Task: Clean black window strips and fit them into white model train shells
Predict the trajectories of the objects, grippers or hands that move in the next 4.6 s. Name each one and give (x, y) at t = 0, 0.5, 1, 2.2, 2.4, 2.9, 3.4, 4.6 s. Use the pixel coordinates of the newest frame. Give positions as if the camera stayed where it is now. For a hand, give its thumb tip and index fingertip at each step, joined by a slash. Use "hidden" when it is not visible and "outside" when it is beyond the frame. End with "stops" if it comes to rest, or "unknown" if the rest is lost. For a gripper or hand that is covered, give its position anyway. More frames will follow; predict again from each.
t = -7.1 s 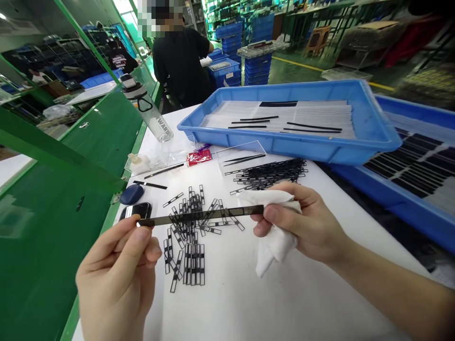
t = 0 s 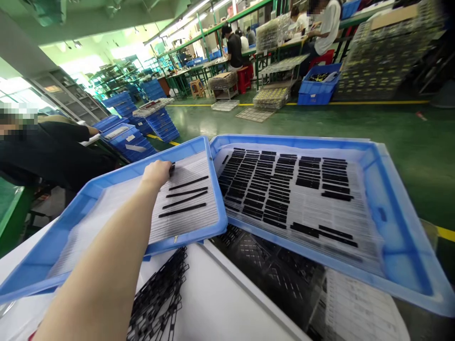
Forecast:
black window strip: (173, 167) (125, 148) hidden hidden hidden hidden hidden hidden
left hand: (173, 173)/(170, 168) (133, 151)/(129, 149) unknown

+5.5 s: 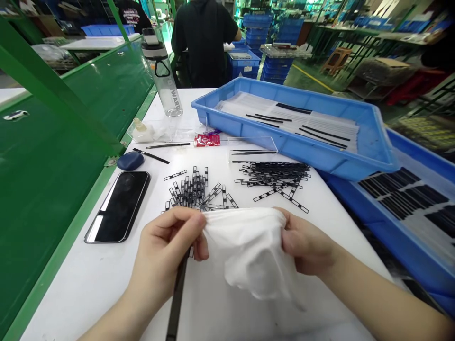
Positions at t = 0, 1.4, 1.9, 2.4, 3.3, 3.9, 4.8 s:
white wiping cloth: (250, 252) (226, 229) (239, 231) (263, 213) (252, 222) (250, 228) (242, 242)
black window strip: (177, 298) (136, 296) (144, 280) (184, 289) (270, 280) (241, 244) (243, 266)
left hand: (203, 216)/(205, 231) (156, 198)/(162, 208) (155, 190)/(162, 197) (198, 214)/(199, 221) (224, 234)/(235, 208) (221, 230)/(221, 212) (226, 232)/(225, 226)
right hand: (281, 241)/(257, 251) (234, 225)/(239, 240) (262, 212)/(269, 261) (289, 179)/(264, 202) (238, 247)/(224, 222) (232, 254)/(224, 231) (231, 261)/(225, 252)

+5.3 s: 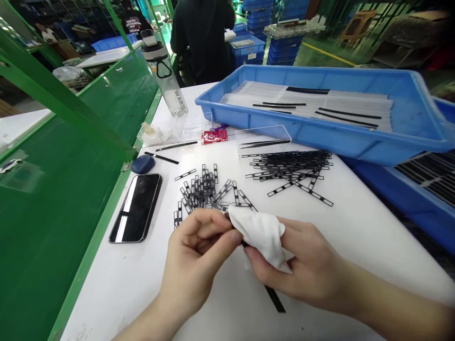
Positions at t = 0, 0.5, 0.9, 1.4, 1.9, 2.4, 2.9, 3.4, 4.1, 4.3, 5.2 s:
white wiping cloth: (260, 235) (256, 222) (258, 228) (261, 223) (255, 233) (257, 233) (257, 235) (256, 238) (301, 239) (306, 240) (286, 246)
black window strip: (256, 265) (257, 262) (258, 269) (260, 257) (260, 247) (260, 238) (238, 224) (215, 213) (210, 208) (213, 208) (219, 218)
left hand: (240, 231)/(229, 228) (240, 219)/(232, 207) (242, 223)/(235, 209) (243, 225)/(234, 201) (242, 223)/(231, 204) (237, 221)/(227, 205) (208, 203)/(195, 190) (170, 193)/(162, 179) (156, 197)/(143, 181) (156, 196)/(148, 182) (175, 218)/(152, 202)
right hand: (249, 255)/(252, 257) (245, 239)/(242, 238) (243, 248)/(237, 235) (249, 233)/(249, 240) (241, 256)/(239, 246) (259, 248)/(259, 258) (262, 241)/(270, 259) (262, 236)/(254, 250) (292, 221)/(290, 243) (293, 223)/(294, 247) unknown

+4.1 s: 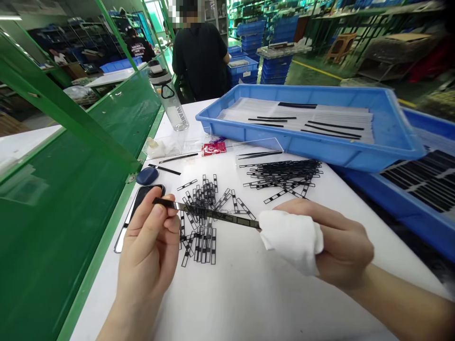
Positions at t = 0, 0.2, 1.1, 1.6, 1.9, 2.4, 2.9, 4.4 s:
white wiping cloth: (291, 240) (296, 240) (279, 247) (271, 250) (273, 248) (279, 242) hidden (275, 249)
black window strip: (212, 214) (214, 215) (220, 223) (235, 230) (222, 226) (205, 210) (242, 245) (258, 256)
left hand: (163, 206)/(153, 192) (164, 205)/(157, 193) (182, 223)/(161, 210) (202, 223)/(185, 211) (184, 217)/(166, 206) (152, 204)/(143, 192) (204, 235)/(188, 217) (245, 243)/(228, 219)

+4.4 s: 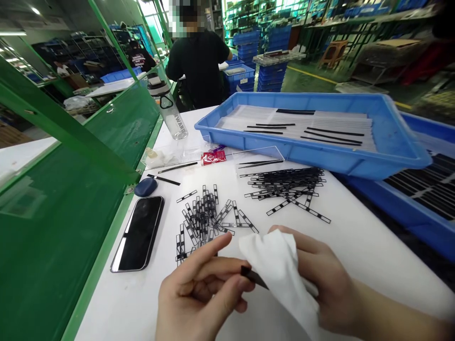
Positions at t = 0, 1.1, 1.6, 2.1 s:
white wiping cloth: (283, 275) (275, 296) hidden hidden
black window strip: (264, 283) (259, 278) (240, 263) (223, 250)
left hand: (250, 269)/(231, 239) (218, 255)/(205, 242) unknown
right hand: (272, 280)/(279, 294) (274, 297)/(265, 308) unknown

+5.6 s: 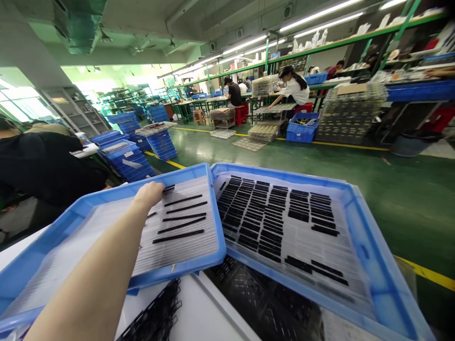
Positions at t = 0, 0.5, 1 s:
black window strip: (168, 189) (119, 174) hidden
left hand: (168, 194)/(165, 189) (131, 179)/(125, 174) unknown

